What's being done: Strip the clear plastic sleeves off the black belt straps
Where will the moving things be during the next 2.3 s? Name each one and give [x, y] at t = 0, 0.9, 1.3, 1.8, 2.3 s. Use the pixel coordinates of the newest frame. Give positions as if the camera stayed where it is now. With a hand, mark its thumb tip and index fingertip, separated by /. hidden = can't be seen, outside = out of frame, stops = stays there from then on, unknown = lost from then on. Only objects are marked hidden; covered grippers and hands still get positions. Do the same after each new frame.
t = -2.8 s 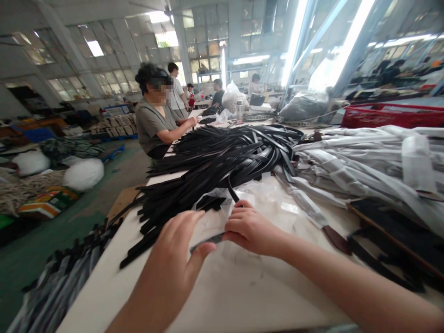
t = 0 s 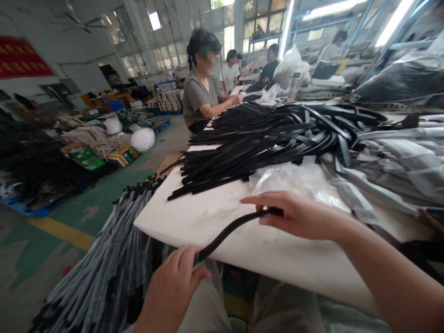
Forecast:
black belt strap: [225, 232] [222, 223] [227, 223] [213, 221] [217, 213]
clear plastic sleeve: [195, 259] [156, 253] [171, 238] [197, 225] [204, 217]
left hand: [208, 269]/[199, 253] [211, 225]/[205, 227] [210, 223]/[210, 227] [206, 224]/[202, 227] [204, 216]/[204, 223]
right hand: [260, 217]/[243, 207] [234, 230]/[241, 223] [235, 234]/[244, 216] [235, 227]/[245, 215] [240, 215]/[242, 211]

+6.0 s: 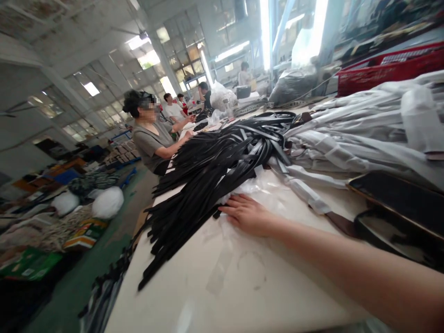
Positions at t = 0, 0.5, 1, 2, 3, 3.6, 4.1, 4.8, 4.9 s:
clear plastic sleeve: hidden [170, 295] [225, 238] [191, 279] [193, 289] [204, 273] [207, 269] [215, 280] [218, 283]
black belt strap: hidden hidden hidden [246, 182] [259, 201] [246, 181] [245, 179] [259, 185] [261, 185]
right hand: [228, 217]/[219, 208] [233, 199]/[234, 206] [219, 209]/[228, 222] [259, 179]/[250, 180] [262, 250]/[263, 253] [230, 208]/[231, 211] [230, 208]/[236, 215] [227, 231]/[234, 227] [227, 234]/[233, 222]

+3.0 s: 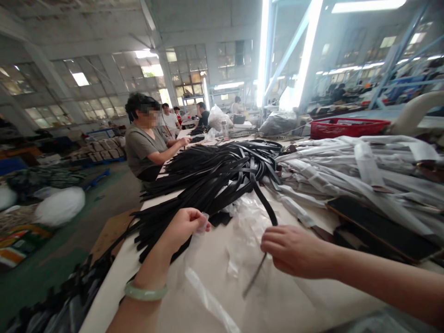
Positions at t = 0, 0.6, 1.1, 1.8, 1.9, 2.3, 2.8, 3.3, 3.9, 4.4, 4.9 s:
clear plastic sleeve: [201, 291] [213, 274] [217, 270] [224, 281] [229, 284] [184, 295] outside outside outside [118, 326] [135, 293]
black belt strap: [267, 206] [256, 189] [256, 186] [263, 195] [265, 195] [250, 205] [256, 207] [247, 225] [251, 223] [253, 236] [255, 221]
left hand: [212, 217]/[208, 225] [216, 218]/[217, 223] [219, 220]/[215, 219] [235, 228]/[233, 240] [234, 230]/[232, 244] [231, 257]/[229, 266] [225, 245]/[223, 259] [206, 281]/[198, 290] [216, 253]/[212, 270] [202, 258]/[203, 263] [210, 244]/[213, 247]
right hand: [270, 250]/[270, 255] [240, 211]/[239, 215] [242, 210]/[245, 218] [233, 234]/[238, 232] [234, 238]/[238, 227] [235, 264]/[240, 252] [235, 247]/[242, 245] [238, 252]/[243, 257] [238, 250]/[242, 256] [238, 250]/[242, 256] [241, 235]/[244, 243]

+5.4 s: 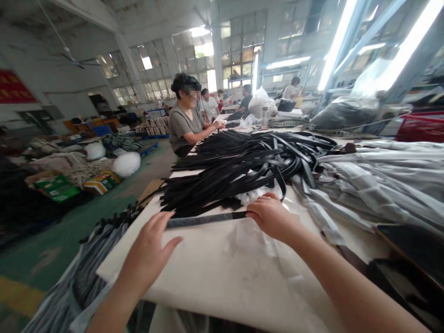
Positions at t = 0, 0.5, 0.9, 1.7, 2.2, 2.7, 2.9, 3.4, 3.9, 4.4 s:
clear plastic sleeve: [172, 223] [137, 253] [143, 255] [148, 236] [153, 232] [138, 236] [121, 244] [126, 247] [136, 242] [132, 249]
black belt strap: [264, 210] [249, 230] [250, 226] [243, 235] [232, 227] [212, 231] [202, 229] [184, 243] [177, 245] [163, 248]
left hand: [177, 235]/[173, 215] [99, 289]/[109, 300] [56, 288]/[73, 273] [209, 240]/[206, 217] [215, 227]/[211, 237] [199, 233]/[196, 242] [196, 234]/[193, 240] [200, 238]/[197, 245] [214, 253]/[208, 232] [195, 250]/[188, 249]
right hand: [249, 211]/[253, 219] [222, 223]/[216, 214] [225, 230]/[227, 236] [225, 241]/[228, 241] [229, 227]/[236, 229] [228, 227]/[235, 229] [232, 224]/[235, 229] [231, 230]/[238, 235] [235, 234]/[233, 242] [228, 237]/[225, 229]

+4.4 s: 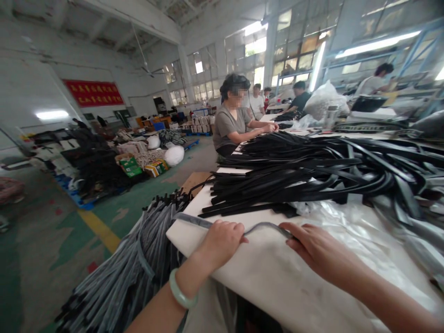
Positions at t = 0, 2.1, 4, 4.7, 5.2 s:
clear plastic sleeve: hidden [302, 245] [221, 201] [257, 233] [243, 232]
left hand: [248, 240]/[241, 237] [195, 203]/[195, 192] [225, 163]/[222, 163] [288, 224]/[276, 220] [273, 205]/[266, 208]
right hand: [286, 239]/[280, 230] [307, 249]/[305, 238] [315, 206]/[311, 206] [283, 213]/[290, 223] [283, 195]/[282, 197]

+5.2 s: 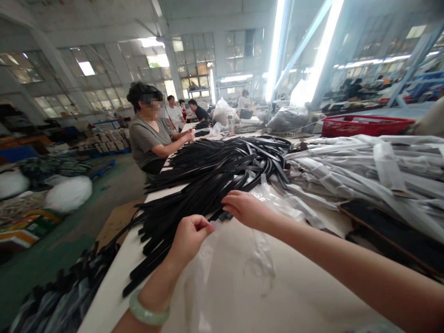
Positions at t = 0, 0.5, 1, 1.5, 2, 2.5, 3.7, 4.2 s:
clear plastic sleeve: [196, 287] [190, 291] [186, 287] [206, 277] [204, 275] [200, 276] [196, 284] [184, 296]
black belt strap: hidden [242, 193] [274, 188] [267, 193] [269, 191] [268, 189] [256, 192] [258, 191]
left hand: [216, 227]/[211, 234] [204, 223]/[198, 229] [212, 228]/[206, 233] [221, 234]/[212, 238] [221, 234]/[217, 237] [220, 232]/[216, 235] [225, 240]/[226, 246] [218, 233]/[215, 241]
right hand: [222, 210]/[222, 212] [213, 216]/[210, 211] [237, 210]/[232, 211] [232, 225]/[237, 228] [233, 224]/[236, 227] [234, 223]/[236, 226] [232, 239]/[239, 244] [236, 220]/[240, 226]

